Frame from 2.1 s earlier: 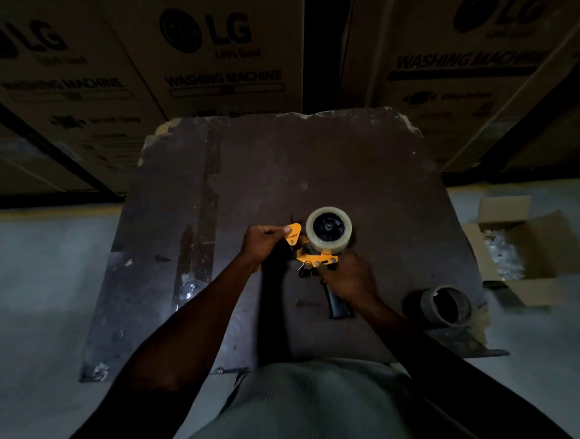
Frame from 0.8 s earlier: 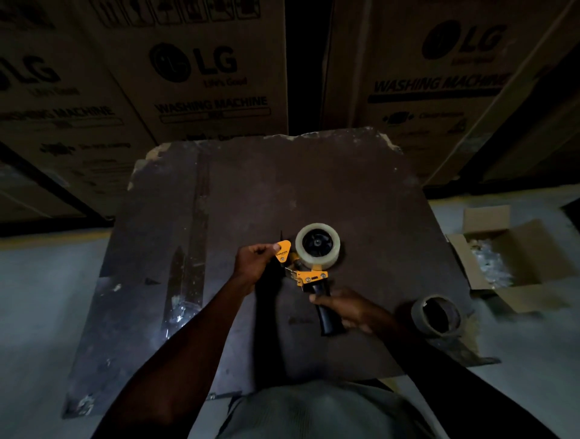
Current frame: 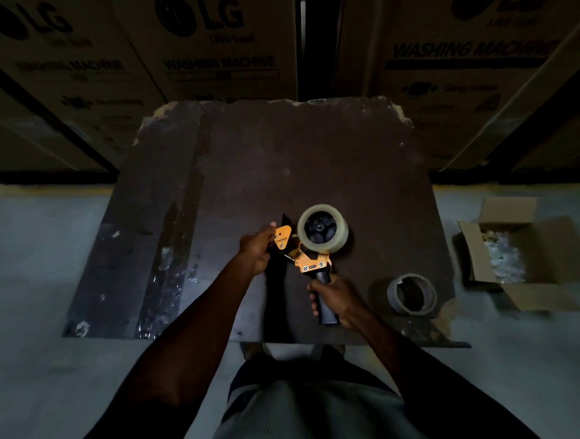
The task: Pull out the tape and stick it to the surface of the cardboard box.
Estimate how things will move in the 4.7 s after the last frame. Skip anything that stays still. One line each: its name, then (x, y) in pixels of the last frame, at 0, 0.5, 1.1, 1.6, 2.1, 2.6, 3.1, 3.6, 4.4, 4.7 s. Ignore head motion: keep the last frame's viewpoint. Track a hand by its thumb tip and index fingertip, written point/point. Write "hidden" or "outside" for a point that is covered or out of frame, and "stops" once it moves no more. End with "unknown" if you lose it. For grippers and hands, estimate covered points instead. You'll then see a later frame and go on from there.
orange tape dispenser with clear tape roll: (312, 253) (300, 258) (288, 260) (287, 261) (297, 283) (299, 291) (311, 314) (333, 367) (336, 376) (336, 376)
strip of clear tape: hidden hidden hidden hidden (271, 243) (269, 247) (273, 253) (287, 279) stops
left hand: (277, 227)/(277, 233) (267, 237)/(261, 243) (255, 241)/(262, 227) (267, 277)/(270, 240) (266, 284)/(269, 237) (274, 322)/(286, 266) (274, 322)/(286, 261) (288, 348)/(294, 274) (302, 343)/(319, 314) (303, 345)/(319, 315)
right hand: (310, 286)/(310, 291) (294, 297)/(302, 297) (284, 297)/(298, 292) (281, 295)/(293, 296) (296, 319)/(304, 315) (301, 332)/(308, 326) (304, 353)/(315, 341) (333, 412)/(343, 412) (333, 417)/(346, 431) (333, 420)/(344, 428)

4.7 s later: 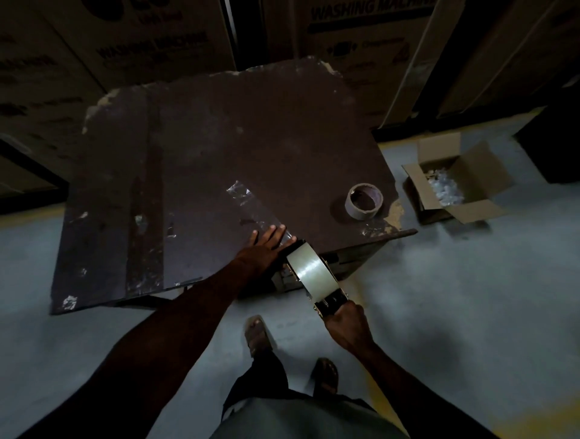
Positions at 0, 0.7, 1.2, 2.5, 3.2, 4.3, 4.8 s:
orange tape dispenser with clear tape roll: (315, 278) (315, 278) (321, 286) (276, 203) (265, 138) (256, 116) (254, 108)
left hand: (283, 263)/(292, 236) (284, 265)/(293, 236) (285, 263)/(293, 236) (241, 230)/(248, 219) (220, 166)/(213, 151) (201, 113)/(203, 111) (203, 85)/(203, 82)
right hand: (319, 311)/(330, 316) (315, 311)/(327, 310) (321, 323)/(327, 317) (269, 240)/(270, 240) (259, 174)/(264, 172) (253, 148)/(263, 151) (254, 143)/(268, 149)

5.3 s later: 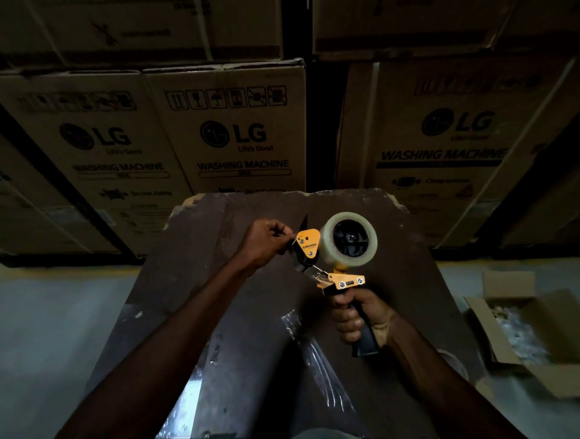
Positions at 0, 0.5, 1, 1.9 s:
orange tape dispenser with clear tape roll: (339, 264) (338, 264) (334, 274) (322, 275)
left hand: (292, 237)/(291, 239) (283, 238)/(294, 235) (301, 249)/(302, 259) (294, 257)/(294, 263)
right hand: (334, 303)/(341, 304) (333, 301)/(340, 302) (326, 305)/(333, 311) (313, 303)/(314, 308)

